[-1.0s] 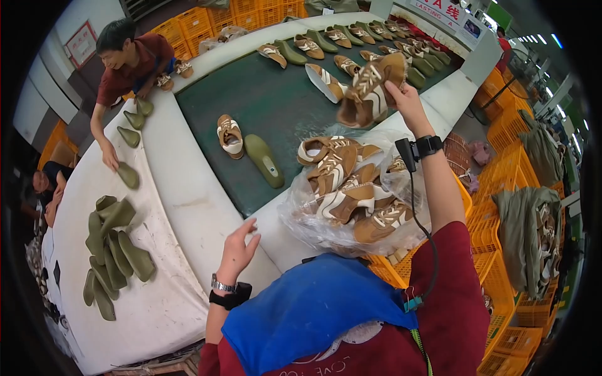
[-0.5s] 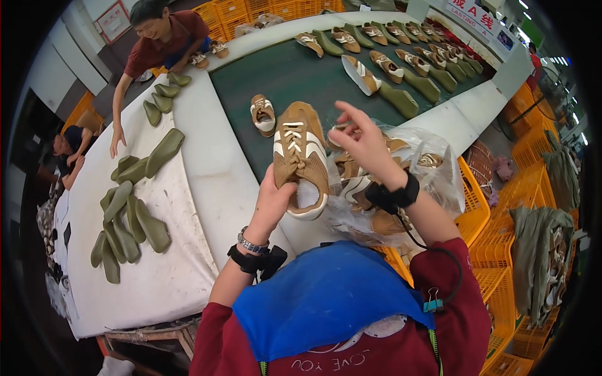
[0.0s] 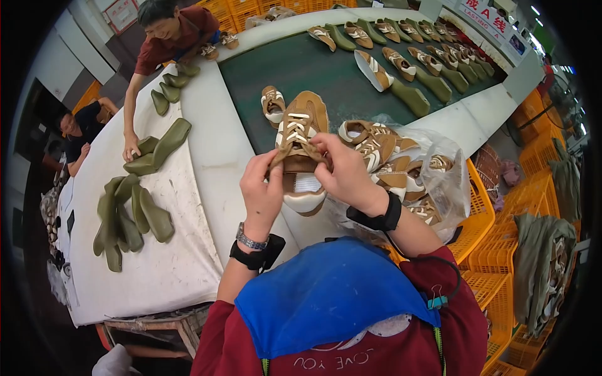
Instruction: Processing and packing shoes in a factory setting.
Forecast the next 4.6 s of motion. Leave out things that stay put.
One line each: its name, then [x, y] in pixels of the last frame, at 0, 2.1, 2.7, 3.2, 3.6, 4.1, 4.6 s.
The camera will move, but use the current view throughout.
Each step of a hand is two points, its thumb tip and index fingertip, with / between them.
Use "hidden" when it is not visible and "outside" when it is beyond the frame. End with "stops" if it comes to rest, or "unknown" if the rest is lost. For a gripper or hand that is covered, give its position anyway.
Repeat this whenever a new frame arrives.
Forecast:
brown and white sneaker upper: [302, 150] [292, 201] stops
clear plastic bag of shoes: [404, 179] [428, 232] [419, 236] [447, 229] stops
brown and white sneaker upper: hidden hidden hidden [432, 190] [364, 205] stops
left hand: [279, 166]/[275, 152] [370, 234]/[368, 231] [368, 231]/[369, 225] [270, 220]/[262, 204] [274, 231]/[270, 210] [275, 238]/[271, 217] [323, 204]/[325, 183]
right hand: [321, 165]/[315, 142] [461, 248]/[462, 246] [387, 206]/[383, 210] [415, 218]/[421, 213] [414, 210]/[414, 211] [394, 218]/[410, 225] [466, 240]/[478, 231]

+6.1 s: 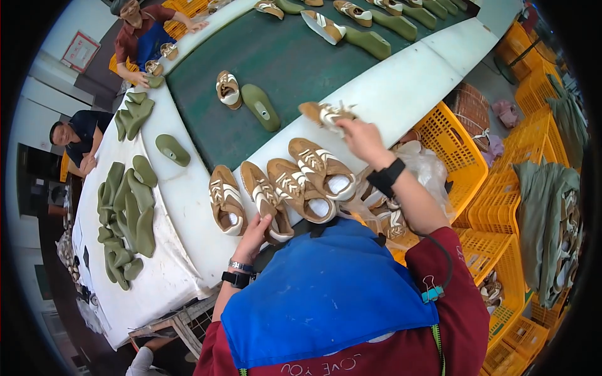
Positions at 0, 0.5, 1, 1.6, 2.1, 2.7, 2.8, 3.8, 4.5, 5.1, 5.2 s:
brown and white sneaker upper: [266, 199] [269, 181] [264, 189] [278, 188] stops
brown and white sneaker upper: [327, 116] [356, 136] stops
pair of brown sneaker uppers: hidden hidden hidden hidden hidden hidden hidden [426, 136] [389, 108] [381, 105] [381, 105]
left hand: [267, 217]/[266, 211] [260, 196]/[265, 193] [256, 208]/[254, 206] [376, 221]/[384, 212] [382, 243]/[408, 234] [325, 209]/[330, 201] [323, 207]/[328, 200] [296, 197]/[297, 183] [287, 203]/[279, 178] [275, 208]/[268, 181] [268, 211]/[260, 184]
right hand: [348, 135]/[339, 126] [392, 154]/[389, 149] [380, 231]/[380, 225] [457, 116]/[453, 115] [396, 237]/[394, 230] [374, 214]/[376, 213] [376, 200]/[379, 198] [435, 134]/[434, 118] [408, 110]/[414, 105] [380, 196]/[377, 206] [365, 192]/[365, 201]

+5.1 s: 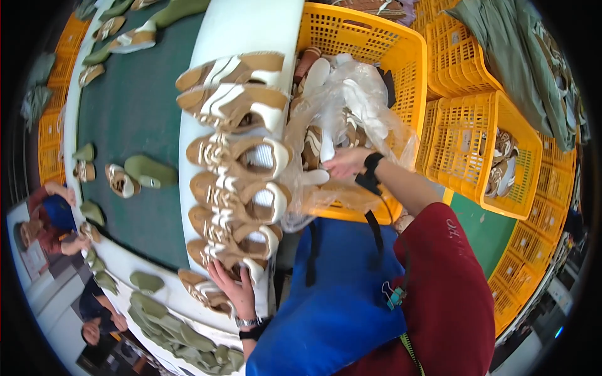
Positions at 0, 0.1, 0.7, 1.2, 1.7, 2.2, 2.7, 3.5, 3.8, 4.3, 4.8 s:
brown and white sneaker upper: hidden hidden hidden [369, 152] [307, 320] [203, 309] [214, 281] [205, 287] [192, 341] [168, 342] [181, 348]
brown and white sneaker upper: hidden hidden hidden [407, 123] [433, 236] [259, 292] [242, 267] [229, 209] [222, 209] stops
brown and white sneaker upper: hidden hidden hidden hidden hidden hidden [218, 251] [199, 183] [205, 183] [214, 183] [214, 183]
left hand: [244, 269]/[217, 258] [242, 276]/[215, 266] [244, 274]/[216, 265] [244, 268]/[218, 256] [219, 314]/[183, 298] [207, 328]/[203, 299] [221, 289]/[218, 275] [214, 302]/[202, 285] [191, 340]/[178, 343] [184, 342]/[167, 351] [186, 350]/[176, 356]
right hand: [324, 160]/[329, 168] [309, 157]/[317, 160] [314, 129]/[322, 125] [397, 145]/[402, 137] [343, 333]/[355, 314] [194, 319]/[184, 291] [226, 290]/[212, 259] [206, 237]/[189, 206] [179, 345]/[169, 322] [195, 342]/[171, 331] [187, 343]/[176, 348]

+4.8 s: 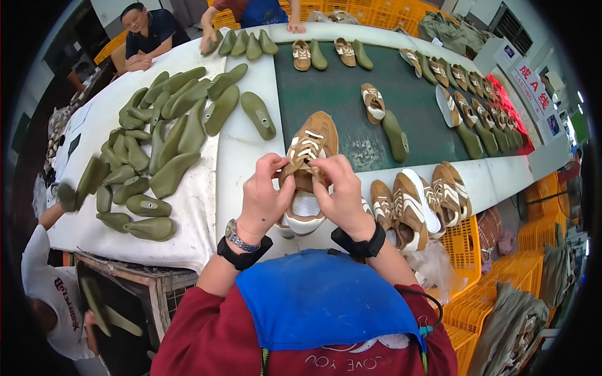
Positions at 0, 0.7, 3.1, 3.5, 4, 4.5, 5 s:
brown and white sneaker upper: [309, 171] [309, 174] [283, 178] [295, 146] [320, 106] [324, 98] [324, 98]
green shoe last: [258, 115] [258, 115] [258, 115] [258, 115] [258, 115] [256, 112] [355, 130]
green shoe last: [221, 110] [221, 110] [221, 110] [221, 110] [221, 110] [224, 111] [286, 126]
left hand: [291, 175]/[279, 156] [291, 165]/[299, 154] [262, 187]/[269, 177] [284, 159]/[290, 147] [264, 168]/[264, 151] [220, 122]/[210, 113] [279, 132]/[268, 117]
right hand: [319, 181]/[316, 164] [322, 178]/[312, 179] unknown

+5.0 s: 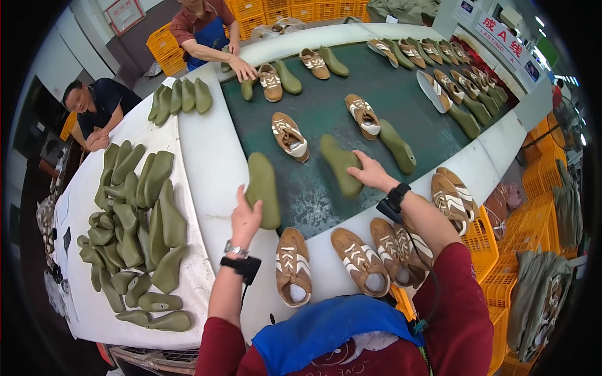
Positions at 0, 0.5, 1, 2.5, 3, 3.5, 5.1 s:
brown and white sneaker upper: [360, 262] [360, 262] [356, 259] [344, 278] [327, 268] [344, 283] [344, 283]
brown and white sneaker upper: [414, 249] [414, 249] [414, 249] [414, 249] [415, 243] [415, 244] [378, 284]
green shoe last: [340, 166] [356, 163] [365, 149] stops
green shoe last: [263, 190] [279, 194] [292, 181] stops
left hand: [257, 202]/[240, 188] [283, 213]/[268, 194] [290, 290]/[276, 271] [334, 289]/[345, 286] [317, 283]/[316, 276] [334, 285]/[331, 273] [380, 288]/[381, 279]
right hand: [349, 171]/[353, 152] [372, 186]/[366, 170] [369, 263]/[366, 256] [364, 275]/[367, 264] [417, 267]/[424, 254] [425, 271]/[432, 249] [393, 291]/[393, 284]

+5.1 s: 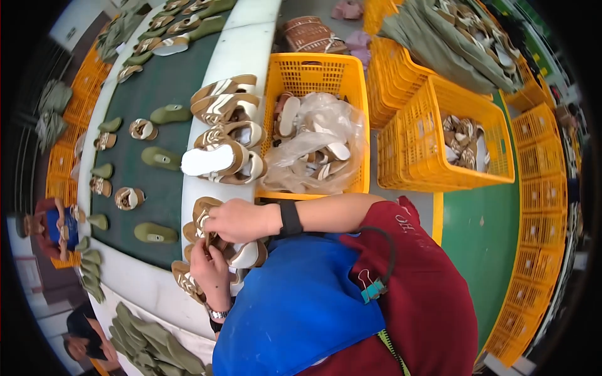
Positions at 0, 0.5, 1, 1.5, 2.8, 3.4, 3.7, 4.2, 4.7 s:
clear plastic bag of shoes: [315, 146] [315, 146] [315, 146] [315, 146] [328, 151] [332, 164] [328, 154] [316, 141] [315, 116]
brown and white sneaker upper: [224, 235] [220, 221] [211, 221] [201, 220] [230, 243] stops
left hand: [212, 243]/[205, 237] [198, 242]/[188, 227] [220, 253]/[222, 248] [215, 238]/[203, 235] [217, 224]/[205, 212] [216, 258]/[197, 254] [222, 272]/[200, 265] [220, 231]/[201, 225] [222, 226]/[206, 210]
right hand: [223, 234]/[217, 229] [227, 235]/[227, 235] [234, 213]/[225, 205] [213, 227]/[194, 213] [322, 178]/[330, 178] [327, 201]/[334, 202] [313, 198]/[320, 200] [295, 179]/[302, 183] [330, 116]/[327, 127]

